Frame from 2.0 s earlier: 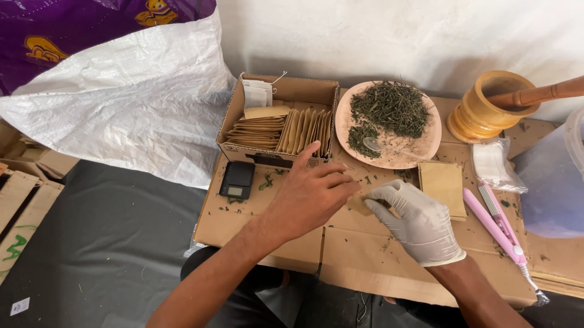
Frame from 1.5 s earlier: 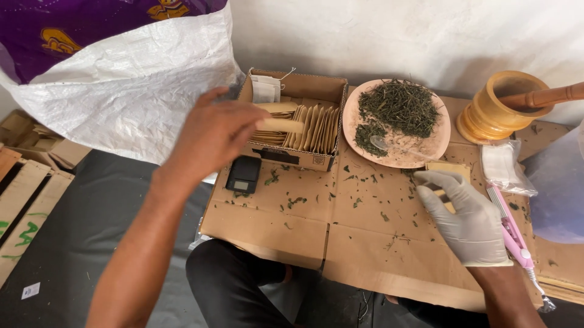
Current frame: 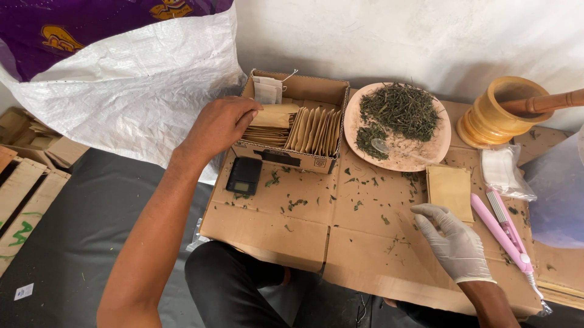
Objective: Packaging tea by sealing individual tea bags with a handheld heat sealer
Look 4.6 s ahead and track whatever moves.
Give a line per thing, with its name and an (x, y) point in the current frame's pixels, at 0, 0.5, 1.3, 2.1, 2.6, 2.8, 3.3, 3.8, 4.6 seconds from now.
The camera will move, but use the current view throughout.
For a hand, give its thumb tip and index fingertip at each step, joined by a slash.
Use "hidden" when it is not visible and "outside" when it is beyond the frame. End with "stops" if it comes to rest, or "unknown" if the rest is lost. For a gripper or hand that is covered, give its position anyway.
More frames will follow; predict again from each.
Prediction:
left hand: (251, 114)/(258, 109) (250, 115)/(258, 110) (254, 120)/(259, 119) (280, 99)/(284, 79) (287, 103)/(279, 107) (280, 91)/(280, 97) (289, 99)/(274, 115) (286, 95)/(272, 112) (260, 87)/(272, 75)
right hand: (419, 222)/(415, 214) (419, 224)/(415, 216) (414, 225)/(410, 217) (413, 231)/(410, 223) (407, 227)/(403, 216) (403, 228)/(399, 217) stops

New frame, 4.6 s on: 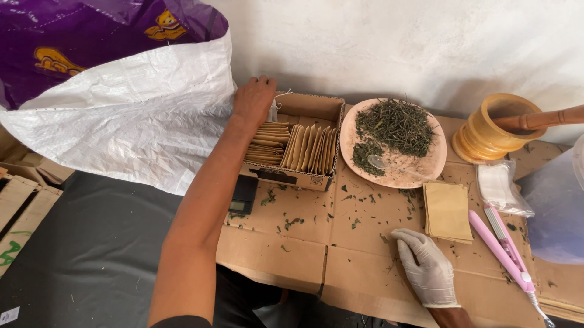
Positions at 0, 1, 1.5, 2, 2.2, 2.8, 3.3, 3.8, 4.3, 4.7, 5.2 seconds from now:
white tea bag with string: (272, 109) (274, 108) (280, 98) (384, 159) (415, 197) (399, 225) (408, 225) (406, 220) (387, 222) (364, 209) (362, 210)
left hand: (256, 102)/(267, 91) (261, 105)/(266, 97) (269, 93)/(278, 77) (360, 133)/(371, 130) (389, 180)/(400, 168) (378, 207)/(378, 201) (360, 201)/(358, 206) (386, 244)/(392, 216) (375, 220)/(375, 193) (352, 212)/(355, 180) (353, 216)/(357, 181)
right hand: (399, 246)/(395, 236) (399, 246)/(394, 236) (399, 244)/(395, 234) (391, 219)/(424, 184) (382, 202)/(415, 173) (394, 207)/(395, 204) (415, 204)/(408, 209) (412, 198)/(409, 203) (398, 209)/(397, 205) (516, 252)/(541, 235) (504, 260)/(520, 245)

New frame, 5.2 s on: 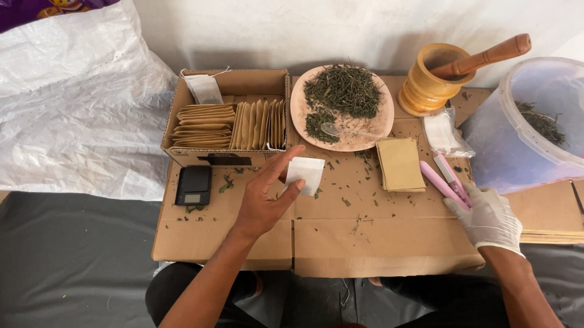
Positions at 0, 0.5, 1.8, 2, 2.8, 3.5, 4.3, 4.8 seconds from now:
white tea bag with string: (304, 175) (305, 178) (321, 194) (321, 194) hidden hidden hidden hidden
pink handheld heat sealer: (451, 189) (491, 191) (348, 188) (348, 187) (345, 191) (341, 190) stops
left hand: (303, 185)/(300, 150) (304, 187)/(302, 150) (319, 196)/(321, 163) (319, 196)/(319, 162) (319, 205)/(318, 177) (315, 207)/(316, 185) (314, 204)/(315, 183) (317, 204)/(306, 158)
right hand: (450, 202)/(461, 187) (492, 219)/(505, 180) (341, 206)/(341, 185) (340, 205)/(340, 184) (346, 211)/(338, 188) (337, 204)/(330, 183) stops

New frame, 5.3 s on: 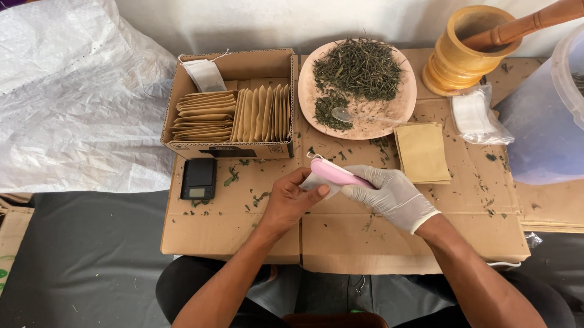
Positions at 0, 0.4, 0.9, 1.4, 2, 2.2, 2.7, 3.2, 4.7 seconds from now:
left hand: (331, 188)/(329, 175) (332, 186)/(327, 180) (328, 184)/(325, 181) (325, 183)/(324, 179) (319, 177)/(322, 179) (318, 176)/(320, 176) (322, 182)/(317, 176) (320, 178)/(318, 176) (324, 181)/(319, 176)

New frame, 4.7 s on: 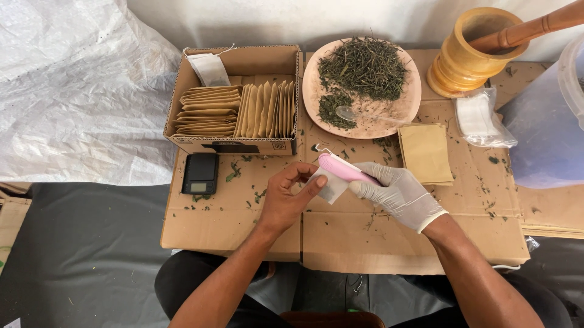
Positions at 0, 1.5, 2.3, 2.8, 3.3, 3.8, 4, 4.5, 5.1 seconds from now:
white tea bag with string: (329, 184) (331, 180) (330, 180) (328, 183) (327, 184) (327, 184) (326, 185) (326, 185) (320, 173)
pink handheld heat sealer: (355, 175) (357, 174) (357, 174) (356, 177) (356, 178) (354, 178) (353, 179) (353, 180) (396, 160)
right hand: (351, 187)/(349, 172) (350, 185)/(350, 170) (352, 190)/(353, 169) (351, 193)/(353, 168) (350, 192)/(351, 166) (349, 193)/(350, 168) (348, 193)/(349, 168) (348, 195)/(349, 168) (383, 177)/(392, 136)

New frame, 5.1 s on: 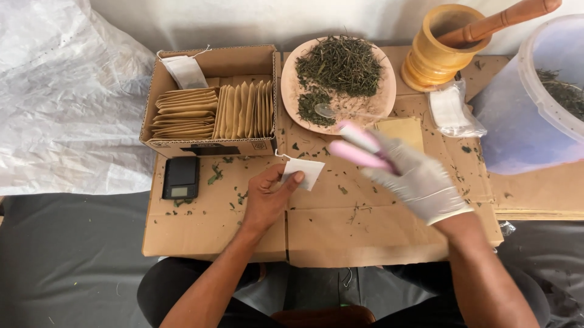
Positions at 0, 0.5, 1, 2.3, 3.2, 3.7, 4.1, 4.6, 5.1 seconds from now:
white tea bag with string: (302, 173) (300, 173) (299, 173) (298, 174) (286, 174) (308, 191) (307, 187) (307, 189) (314, 177)
pink handheld heat sealer: (372, 156) (471, 133) (454, 156) (448, 167) stops
empty brown paper sachet: (401, 137) (401, 137) (401, 137) (402, 145) (346, 155) (288, 186) (293, 183) (300, 187) (293, 175)
left hand: (302, 175)/(301, 171) (299, 179)/(301, 169) (298, 180)/(300, 170) (300, 176)/(301, 171) (285, 183)/(291, 164) (305, 198)/(305, 190) (302, 194)/(306, 186) (309, 197)/(314, 185) (305, 190)/(309, 176)
right hand: (363, 174)/(369, 134) (458, 149)/(478, 128) (449, 168)/(465, 170) (408, 178)/(408, 159) (406, 157)/(382, 142) (343, 164)/(323, 168) (338, 180)/(320, 166) (317, 187)/(301, 165) (334, 172)/(320, 172)

